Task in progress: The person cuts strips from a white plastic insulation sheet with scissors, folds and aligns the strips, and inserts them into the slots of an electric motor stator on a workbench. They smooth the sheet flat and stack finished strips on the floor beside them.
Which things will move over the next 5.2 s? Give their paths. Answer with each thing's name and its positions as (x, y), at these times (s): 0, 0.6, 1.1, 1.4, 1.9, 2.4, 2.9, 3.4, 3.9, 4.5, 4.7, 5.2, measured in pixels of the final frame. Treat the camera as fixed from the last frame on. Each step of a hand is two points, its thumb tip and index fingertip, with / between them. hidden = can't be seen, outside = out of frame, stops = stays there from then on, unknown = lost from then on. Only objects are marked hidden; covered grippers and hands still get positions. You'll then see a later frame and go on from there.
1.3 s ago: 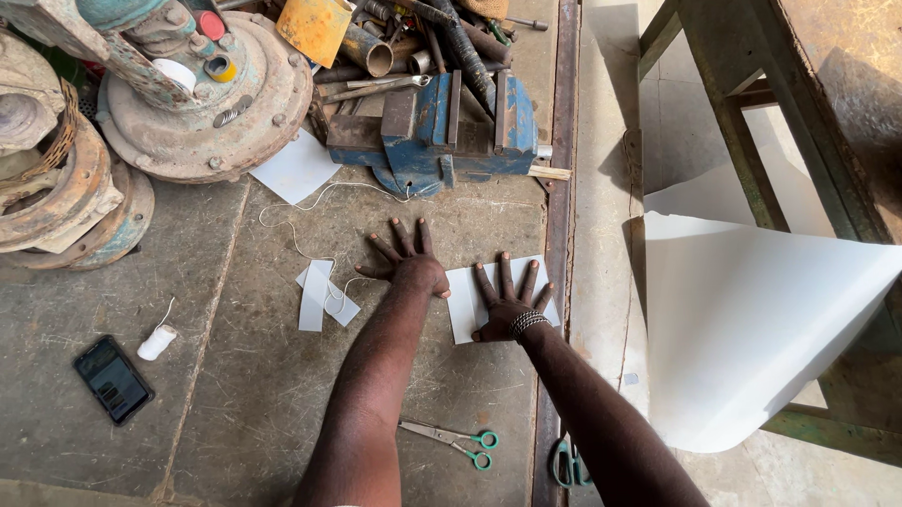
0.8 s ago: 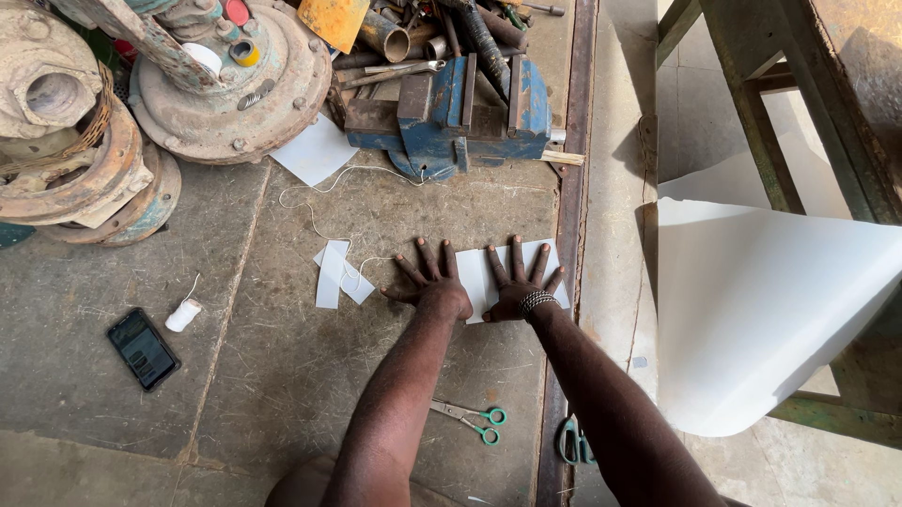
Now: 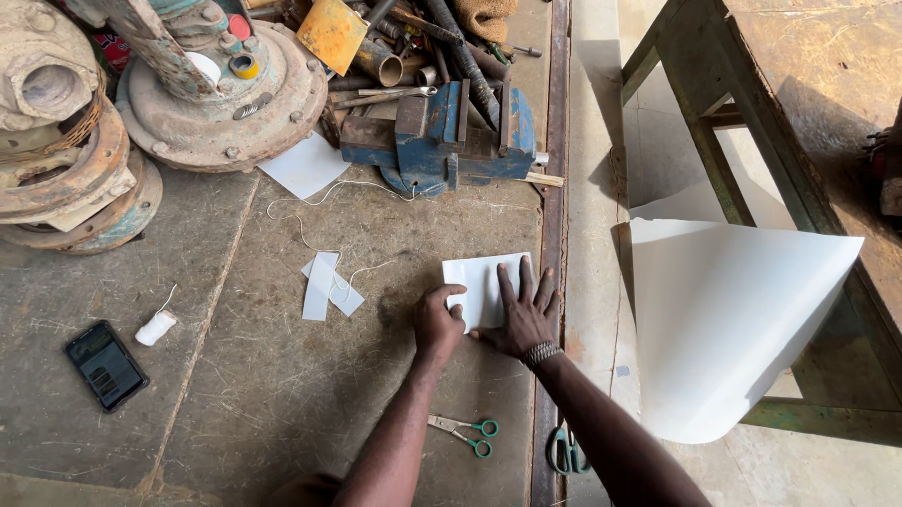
white plastic insulation sheet: (489, 292) (456, 255) (440, 233) (457, 243) (476, 249) (478, 249) (470, 243) (483, 304) stops
small green-handled scissors: (459, 431) (459, 425) (485, 392) (488, 371) (487, 363) (489, 364) (483, 381) (448, 414) stops
long white string: (299, 223) (299, 223) (299, 223) (299, 223) (299, 223) (299, 223) (299, 223) (299, 223) (299, 223) (381, 224) (413, 288) (450, 331)
left hand: (459, 304)/(462, 285) (428, 297)/(409, 260) (412, 291)/(383, 245) (424, 297)/(397, 246) (439, 306)/(415, 247) (441, 306)/(418, 247) (433, 297)/(411, 246) (453, 327)/(431, 268) (377, 214)/(367, 193) (381, 219)/(367, 206) (444, 332)/(406, 298) (494, 397)/(453, 346)
right hand: (473, 340)/(505, 263) (495, 442)/(478, 416) (499, 438)/(490, 420) (503, 430)/(489, 402) (500, 421)/(490, 397) (499, 421)/(491, 396) (497, 421)/(493, 398) (484, 385)/(481, 382) (468, 308)/(476, 288) (464, 307)/(461, 286) (460, 309)/(457, 286) (469, 310)/(454, 287)

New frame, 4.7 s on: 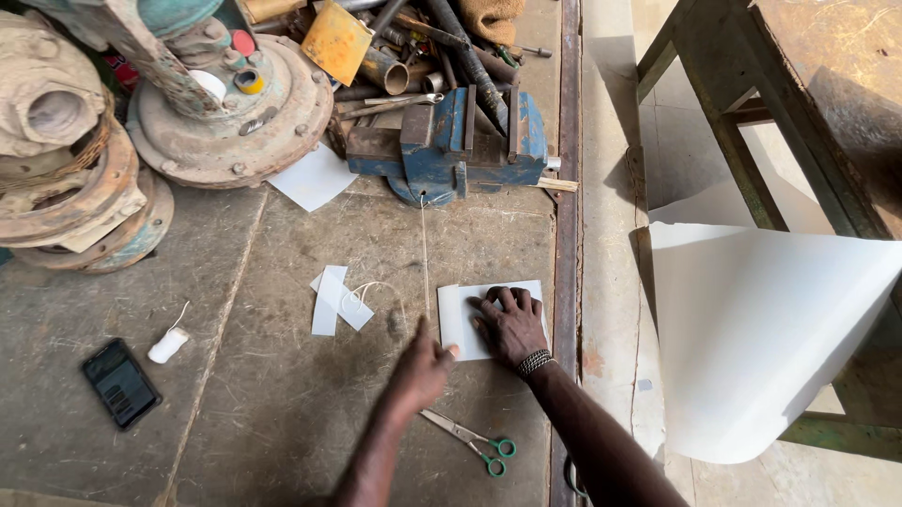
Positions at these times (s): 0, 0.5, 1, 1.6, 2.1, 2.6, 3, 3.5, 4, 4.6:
white plastic insulation sheet: (490, 320) (496, 319) (514, 314) (521, 314) (520, 311) (521, 312) (520, 311) (519, 310) (521, 308) (509, 316)
long white string: (426, 303) (466, 347) (472, 358) (477, 363) (476, 349) (473, 344) (474, 344) (329, 214) (320, 248) (320, 248)
narrow white plastic strip: hidden hidden hidden hidden hidden hidden hidden hidden (473, 315) (341, 336)
left hand: (459, 348)/(419, 313) (513, 415)/(469, 361) (518, 421)/(473, 365) (525, 434)/(473, 371) (497, 411)/(467, 390) (454, 363)/(444, 363) (453, 356)/(441, 357) (316, 244)/(311, 246) (497, 409)/(473, 338) (473, 349)/(442, 319)
right hand: (475, 323)/(471, 299) (484, 324)/(468, 301) (481, 320)/(488, 300) (472, 346)/(467, 301) (477, 362)/(464, 294) (479, 368)/(463, 295) (480, 369)/(463, 296) (477, 368)/(462, 294) (480, 368)/(477, 281) (476, 344)/(475, 286)

